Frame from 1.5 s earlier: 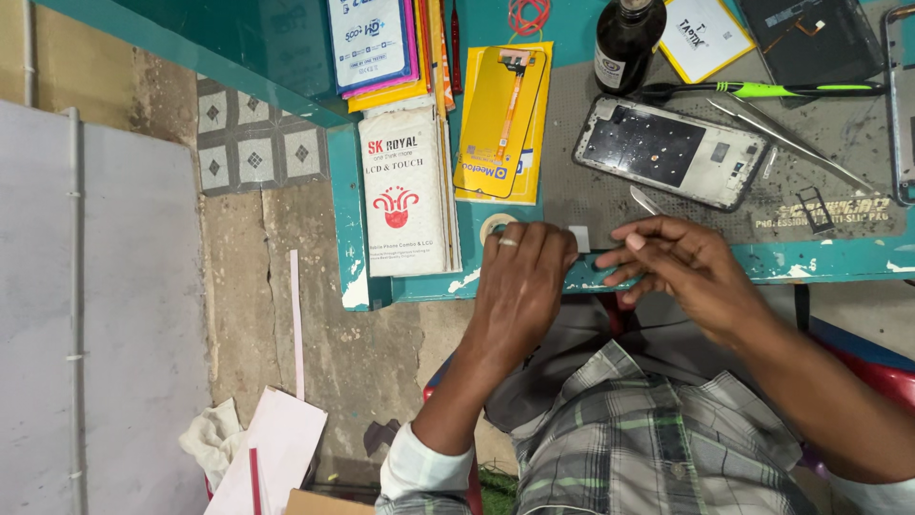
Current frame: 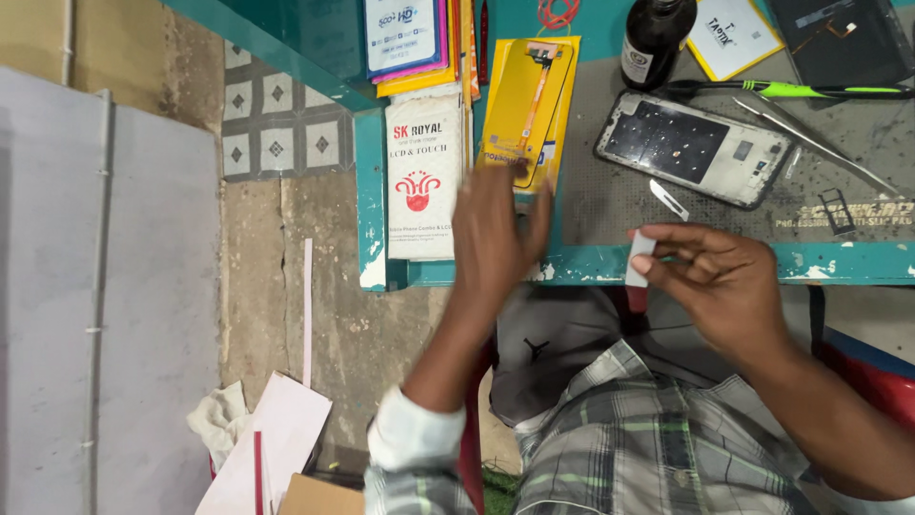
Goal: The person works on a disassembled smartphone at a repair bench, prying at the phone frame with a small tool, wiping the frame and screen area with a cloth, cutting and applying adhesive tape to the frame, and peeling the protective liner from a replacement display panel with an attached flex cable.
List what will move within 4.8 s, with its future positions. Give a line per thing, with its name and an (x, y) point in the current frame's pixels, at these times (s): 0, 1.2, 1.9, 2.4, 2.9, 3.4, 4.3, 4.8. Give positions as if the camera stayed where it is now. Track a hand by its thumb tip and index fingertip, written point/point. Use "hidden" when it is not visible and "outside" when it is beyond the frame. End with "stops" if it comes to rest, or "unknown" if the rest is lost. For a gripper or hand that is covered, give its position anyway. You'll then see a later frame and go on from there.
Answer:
yellow display panel with flex cable: (523, 113) (519, 111) (596, 249) (678, 368) (674, 385) (673, 390) (669, 384) (668, 382)
strip of white adhesive tape: (640, 259) (716, 238) (806, 226) (715, 266) (680, 272) (673, 288) (655, 285) (654, 282)
left hand: (549, 187)/(529, 173) (551, 106)/(526, 52) (601, 193)/(588, 155) (686, 333)/(665, 273) (659, 298)/(665, 268) (654, 286)/(656, 284) (629, 294)/(629, 291) (617, 297)/(625, 282)
right hand: (643, 267)/(643, 233) (718, 254)/(728, 211) (812, 227)/(833, 200) (734, 277)/(729, 231) (709, 295)/(675, 254) (693, 302)/(653, 255) (701, 293)/(722, 266) (708, 294)/(732, 265)

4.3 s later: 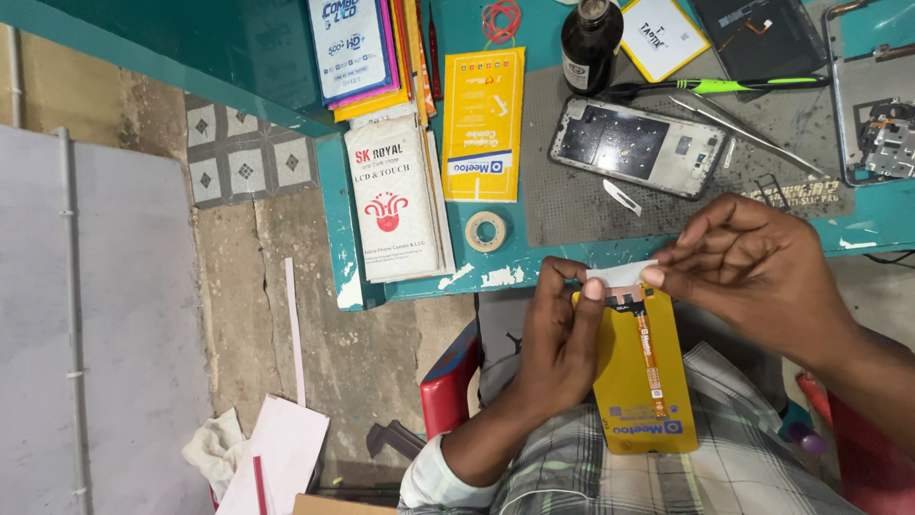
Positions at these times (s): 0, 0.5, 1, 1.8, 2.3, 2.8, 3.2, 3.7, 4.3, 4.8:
left hand: (597, 287)/(598, 284) (587, 291)/(593, 276) (593, 282)/(587, 281) (597, 283)/(593, 283) (596, 285)/(591, 285) (591, 291)/(583, 292) stops
right hand: (666, 278)/(682, 251) (672, 279)/(690, 249) (677, 279)/(690, 249) (685, 273)/(706, 252) (687, 275)/(708, 254) (682, 277)/(707, 260) (680, 281)/(702, 263) (680, 287)/(700, 267) (683, 282)/(708, 267) (684, 282)/(710, 265)

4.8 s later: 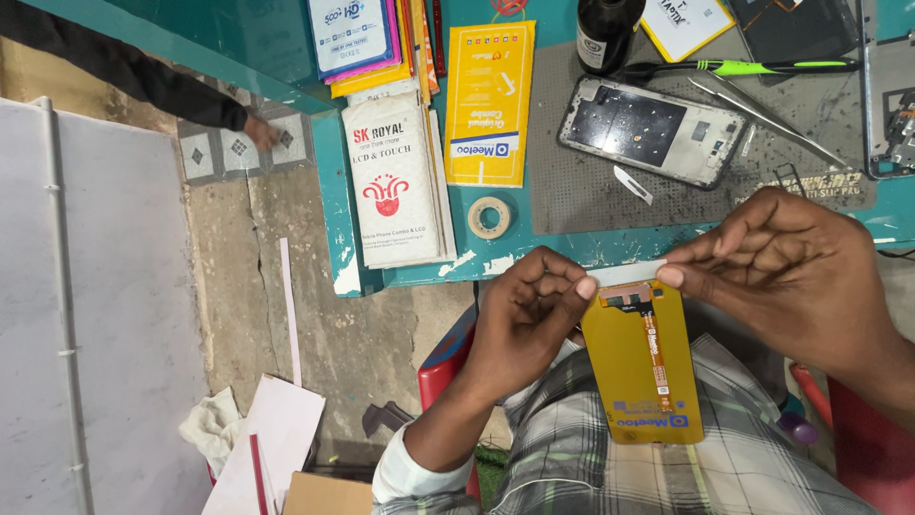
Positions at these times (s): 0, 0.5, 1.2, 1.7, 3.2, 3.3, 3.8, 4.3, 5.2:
yellow display panel with flex cable: (640, 362) (643, 364) (642, 364) (641, 364) (638, 372) (639, 372) (644, 379) stops
strip of white adhesive tape: (626, 273) (627, 276) (626, 276) (625, 276) (637, 309) (642, 308) (648, 313) (636, 317) (650, 321)
left hand: (589, 286)/(586, 286) (588, 290)/(586, 291) (588, 293)/(585, 292) (597, 292)/(592, 287) (620, 307)/(620, 302) (624, 316)/(624, 305) (637, 318)/(627, 330) (643, 331)/(637, 323) (636, 320)/(624, 331)
right hand: (690, 274)/(718, 257) (695, 279)/(709, 253) (689, 283)/(705, 250) (691, 283)/(700, 247) (690, 305)/(679, 256) (689, 299)/(675, 254) (680, 321)/(676, 273) (686, 323)/(679, 273) (696, 329)/(690, 275)

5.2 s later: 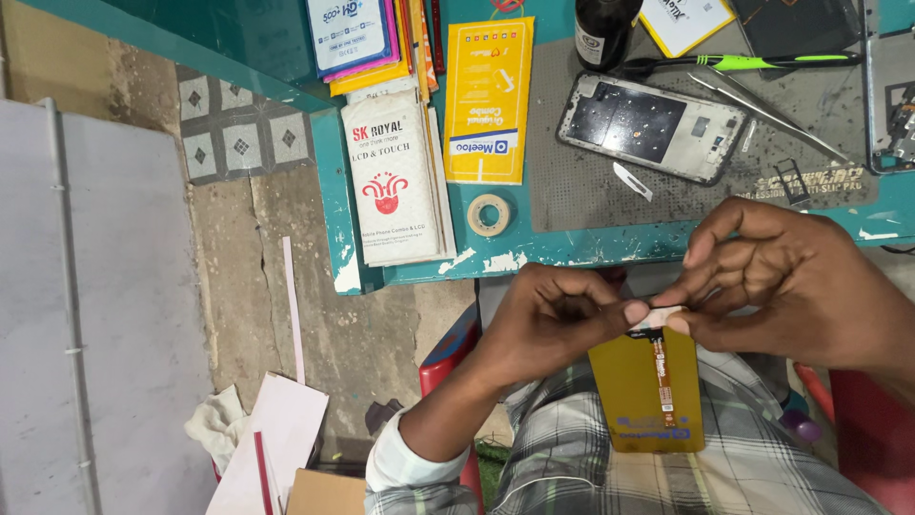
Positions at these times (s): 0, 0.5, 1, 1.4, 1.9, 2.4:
left hand: (636, 317)/(625, 328) (623, 323)/(626, 323) (616, 335)/(627, 319) (615, 335)/(626, 320) (626, 339)/(633, 317) (634, 342)/(641, 316)
right hand: (698, 325)/(691, 272) (679, 325)/(688, 275) (684, 327)/(689, 277) (682, 326)/(687, 278) (679, 337)/(676, 315) (664, 342)/(656, 315)

